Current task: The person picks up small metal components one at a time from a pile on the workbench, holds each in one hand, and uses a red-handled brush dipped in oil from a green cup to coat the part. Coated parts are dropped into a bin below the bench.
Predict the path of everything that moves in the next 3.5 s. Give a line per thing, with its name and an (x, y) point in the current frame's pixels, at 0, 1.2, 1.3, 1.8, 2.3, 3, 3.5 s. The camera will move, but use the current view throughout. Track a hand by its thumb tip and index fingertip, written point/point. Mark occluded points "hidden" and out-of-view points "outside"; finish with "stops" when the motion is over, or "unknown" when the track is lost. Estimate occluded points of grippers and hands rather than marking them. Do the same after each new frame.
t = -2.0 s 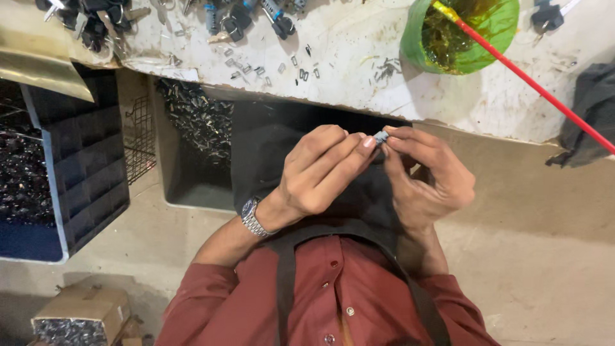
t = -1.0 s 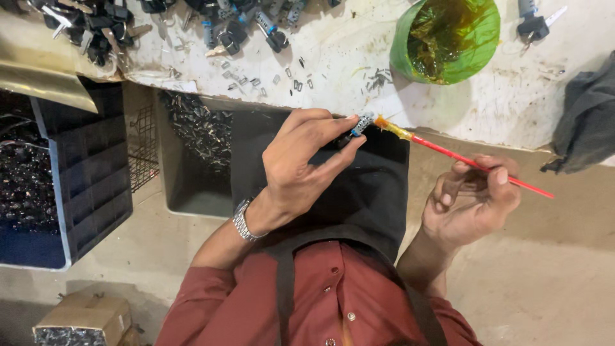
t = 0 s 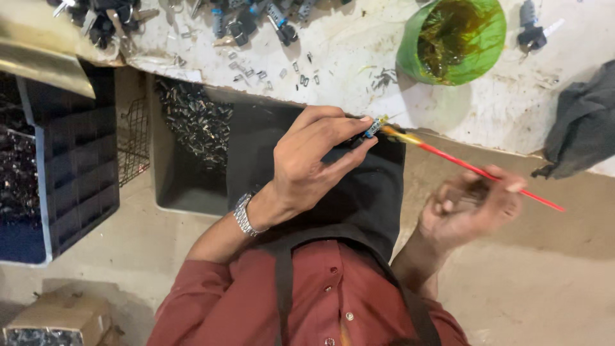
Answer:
red-handled brush: (475, 169) hidden hidden hidden (504, 93) (526, 111) (531, 133)
grey and blue lock cylinder with key: hidden (323, 118) (334, 133) (312, 137) (347, 151) (346, 119) (350, 102)
left hand: (368, 141)/(364, 120) (312, 129)/(310, 115) (326, 149)/(322, 135) (312, 157)/(305, 130) (342, 160)/(327, 146) (343, 132)/(338, 108) (351, 116)/(342, 91)
right hand: (523, 189)/(493, 176) (374, 134)/(381, 133) (363, 137)/(370, 129) (367, 137)/(369, 136) (363, 149)/(372, 147) (560, 131)/(520, 125) (557, 151)/(526, 140)

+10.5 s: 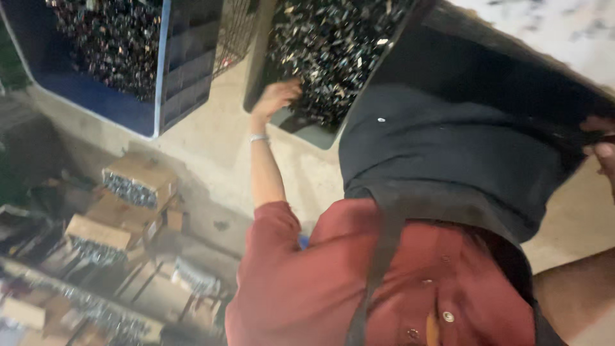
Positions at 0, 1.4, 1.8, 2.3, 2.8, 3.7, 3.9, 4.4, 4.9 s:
left hand: (300, 74)/(306, 65) outside (614, 258)/(595, 248) outside outside outside outside outside (608, 120)/outside
right hand: (601, 143)/(595, 121) outside outside outside outside outside outside outside outside

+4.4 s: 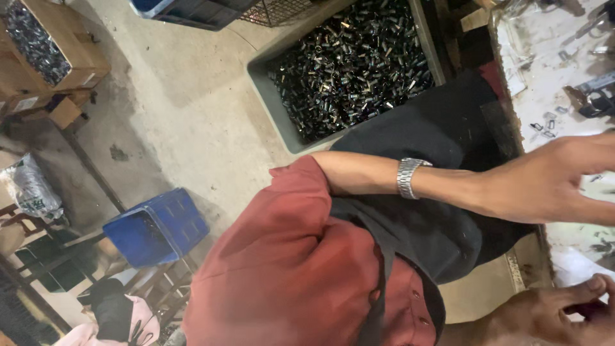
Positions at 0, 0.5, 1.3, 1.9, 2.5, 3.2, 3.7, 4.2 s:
grey and blue lock cylinder with key: hidden (557, 271) (532, 275) (528, 265) (558, 238) (540, 218) hidden hidden
left hand: outside (540, 258)/(552, 260) (526, 261)/(523, 265) (532, 257)/(529, 260) (557, 226)/(549, 235) (544, 204)/(535, 213) (594, 153)/outside outside
right hand: (586, 289)/(593, 284) (560, 275)/(562, 276) (537, 285)/(558, 299) outside outside outside (557, 252)/(607, 263) (556, 254)/(576, 262)

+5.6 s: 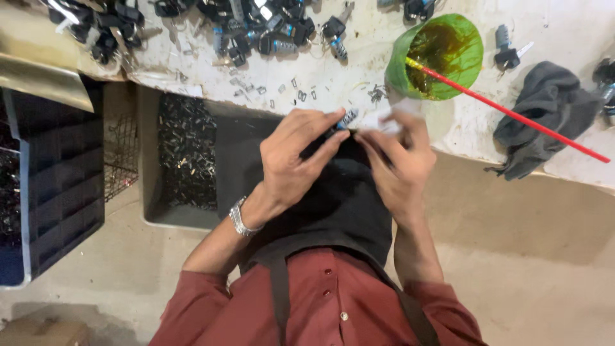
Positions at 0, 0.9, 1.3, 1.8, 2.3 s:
red-handled brush: (507, 111) (507, 111) (522, 127) (475, 154) (516, 124)
grey and blue lock cylinder with key: (345, 120) (378, 151) (360, 127) (369, 124) (270, 129)
left hand: (342, 135)/(337, 110) (365, 162)/(368, 150) (354, 133)/(352, 114) (367, 136)/(363, 112) (275, 138)/(268, 121)
right hand: (361, 139)/(369, 123) (387, 149)/(399, 148) (544, 134)/(504, 128) (512, 170)/(487, 159) (545, 152)/(522, 135)

